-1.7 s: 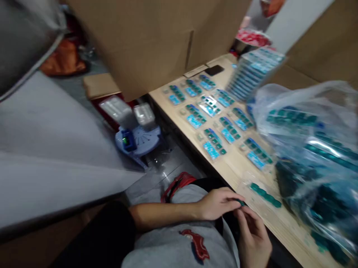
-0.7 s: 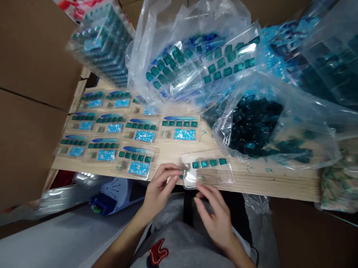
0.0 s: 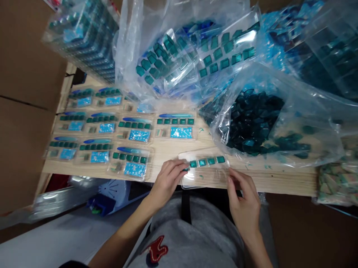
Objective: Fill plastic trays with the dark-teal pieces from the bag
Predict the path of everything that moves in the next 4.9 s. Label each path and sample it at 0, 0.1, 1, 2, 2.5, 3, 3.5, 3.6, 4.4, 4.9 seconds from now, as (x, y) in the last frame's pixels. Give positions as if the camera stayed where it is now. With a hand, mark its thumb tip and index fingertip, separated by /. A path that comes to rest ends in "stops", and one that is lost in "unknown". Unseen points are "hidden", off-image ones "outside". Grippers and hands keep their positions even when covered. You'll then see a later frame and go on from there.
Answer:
clear plastic tray: (205, 170) (204, 168) (203, 166) (215, 185) outside (201, 27) stops
clear plastic tray: hidden hidden hidden (202, 188) (201, 177) (201, 176) (195, 172) (194, 169) stops
dark-teal square piece: (186, 169) (183, 163) (183, 163) (194, 189) outside hidden hidden hidden hidden hidden
handful of dark-teal pieces: hidden hidden hidden hidden hidden hidden hidden (250, 108) (263, 120) (281, 146)
left hand: (184, 172)/(190, 165) (181, 168)/(184, 161) (193, 189)/(199, 187) (182, 195)/(186, 205) (226, 33)/(229, 41) (249, 116)/(254, 118) (240, 114)/(252, 104) (245, 110)/(253, 108) (281, 111)/(287, 111) (257, 130)/(322, 115)
right hand: (230, 180)/(226, 170) (230, 179)/(225, 171) (239, 179)/(233, 171) (212, 199)/(209, 183) (211, 196)/(208, 179) (208, 196)/(203, 178) (198, 204)/(196, 179) (204, 206)/(200, 183) (265, 115)/(269, 113) (297, 130)/(271, 125)

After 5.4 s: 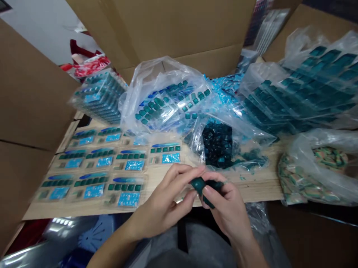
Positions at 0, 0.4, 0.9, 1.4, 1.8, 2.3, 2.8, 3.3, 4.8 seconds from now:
handful of dark-teal pieces: (207, 190) (196, 201) (198, 213) (219, 215) (215, 203) (208, 197) (196, 200) (193, 206) (212, 203)
dark-teal square piece: hidden hidden (191, 203) (197, 178) (201, 184) (198, 180) stops
dark-teal square piece: hidden hidden hidden hidden hidden hidden (186, 196) (185, 200) (192, 180)
left hand: (192, 191)/(206, 168) (183, 198)/(193, 181) (184, 204)/(197, 194) (197, 182)/(202, 177) (201, 192)/(206, 186) (197, 202)/(204, 189) (185, 198)/(187, 192) (183, 196)/(181, 195) (191, 182)/(195, 182)
right hand: (201, 186)/(198, 179) (194, 192)/(186, 190) (194, 196)/(183, 205) (215, 199)/(206, 202) (216, 204)/(210, 194) (204, 201)/(202, 193) (188, 205)/(188, 195) (190, 208)/(186, 208) (205, 200)/(203, 195)

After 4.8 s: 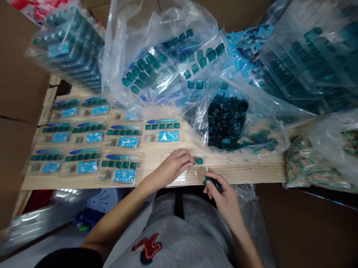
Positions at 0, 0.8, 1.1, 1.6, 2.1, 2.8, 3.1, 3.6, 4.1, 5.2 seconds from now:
handful of dark-teal pieces: (213, 184) (198, 185) (200, 186) (198, 187) (201, 189) (199, 197) (212, 198) (198, 192) (208, 180) (196, 192)
dark-teal square piece: hidden hidden (184, 178) (180, 177) (179, 180) (178, 186) (156, 171) (182, 189) (182, 162) (182, 163)
left hand: (192, 162)/(196, 163) (185, 180)/(193, 178) (185, 175)/(189, 176) (181, 173)/(183, 172) (181, 181)/(191, 181) (177, 180)/(180, 176) (165, 174)/(167, 168) (178, 187)/(185, 186) (181, 167)/(183, 163) (179, 185)/(183, 180)
right hand: (206, 181)/(203, 176) (190, 185)/(187, 170) (191, 185)/(194, 186) (194, 187)/(199, 192) (195, 187)/(199, 194) (201, 195)/(203, 202) (206, 192)/(210, 195) (184, 192)/(184, 183) (198, 177)/(196, 169) (187, 189)/(183, 177)

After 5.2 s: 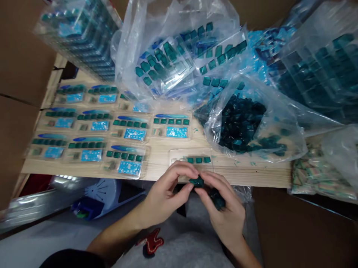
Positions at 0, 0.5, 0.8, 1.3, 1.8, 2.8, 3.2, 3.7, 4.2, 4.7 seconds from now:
handful of dark-teal pieces: (210, 192) (213, 188) (218, 191) (245, 192) (228, 191) (214, 175) (212, 174) (204, 177) (202, 185) (202, 188)
dark-teal square piece: (197, 182) (200, 178) (207, 179) (234, 183) (217, 186) (190, 171) (185, 162) stops
left hand: (192, 183)/(198, 179) (186, 174)/(191, 176) (202, 177)/(206, 177) (205, 165)/(212, 166) (206, 179)/(211, 177) (189, 174)/(191, 169) (181, 166)/(182, 162) (190, 174)/(194, 169) (194, 186)/(198, 185) (194, 187)/(200, 187)
right hand: (199, 187)/(198, 176) (202, 183)/(203, 173) (210, 185)/(209, 174) (232, 184)/(234, 177) (219, 184)/(216, 184) (211, 176)/(210, 166) (209, 174)/(208, 164) (203, 179)/(198, 170) (199, 185)/(197, 173) (200, 190)/(198, 179)

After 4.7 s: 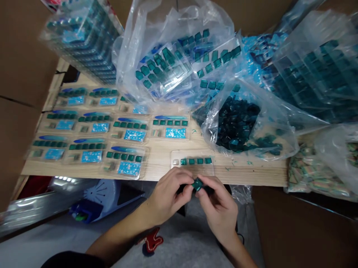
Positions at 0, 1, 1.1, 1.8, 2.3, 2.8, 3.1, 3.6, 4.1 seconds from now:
handful of dark-teal pieces: (200, 185) (206, 186) (207, 185) (213, 189) (229, 192) (199, 186) (193, 185) hidden hidden
dark-teal square piece: hidden hidden hidden hidden hidden (192, 183) (184, 180) (175, 162) hidden
left hand: (191, 184)/(197, 184) (194, 177)/(197, 179) (195, 182)/(204, 182) (189, 167)/(195, 170) (213, 172)/(221, 170) (187, 188)/(193, 181) (172, 178)/(178, 180) (152, 168)/(159, 169) (197, 169)/(196, 174)
right hand: (198, 187)/(196, 176) (213, 184)/(205, 182) (214, 183)/(207, 181) (208, 189)/(208, 182) (232, 194)/(227, 183) (193, 186)/(191, 175) (188, 184)/(184, 176) (177, 165)/(170, 160) (208, 164)/(206, 156)

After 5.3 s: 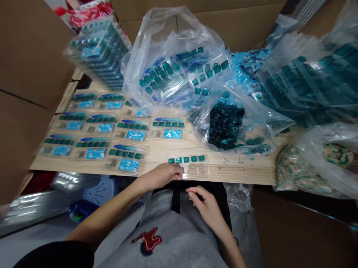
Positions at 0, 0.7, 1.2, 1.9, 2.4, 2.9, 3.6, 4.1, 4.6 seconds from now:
clear plastic tray: (188, 165) (192, 168) (171, 141) (181, 155) (178, 58) (204, 55) (196, 55) stops
handful of dark-teal pieces: hidden hidden (188, 199) (196, 190) (202, 160) (209, 158) (192, 182) (195, 182) (199, 179)
dark-teal square piece: (201, 159) (205, 160) (193, 129) (193, 131) (200, 27) (218, 39) (209, 43) stops
dark-teal square piece: (194, 159) (195, 162) (181, 136) (185, 143) (182, 45) (211, 44) (202, 46) stops
dark-teal square piece: (186, 159) (186, 164) (170, 143) (174, 155) (168, 60) (203, 47) (196, 49) stops
dark-teal square piece: (179, 160) (179, 164) (160, 149) (165, 170) (154, 68) (171, 61) (189, 52) stops
dark-teal square piece: (171, 161) (162, 159) (146, 155) (142, 110) (139, 72) (161, 64) (182, 55) stops
left hand: (179, 177)/(179, 181) (172, 172)/(171, 179) (131, 142)/(134, 153) (169, 190)/(180, 195) (164, 102)/(173, 103) (203, 75)/(204, 68) (193, 191)/(191, 184) (191, 184)/(195, 182) (193, 182)/(198, 174)
right hand: (189, 192)/(184, 193) (182, 184)/(178, 185) (181, 185)/(180, 195) (178, 188)/(185, 190) (193, 163)/(190, 157) (209, 165)/(209, 156) (190, 183)/(195, 178) (195, 186)/(194, 172) (205, 182)/(203, 173)

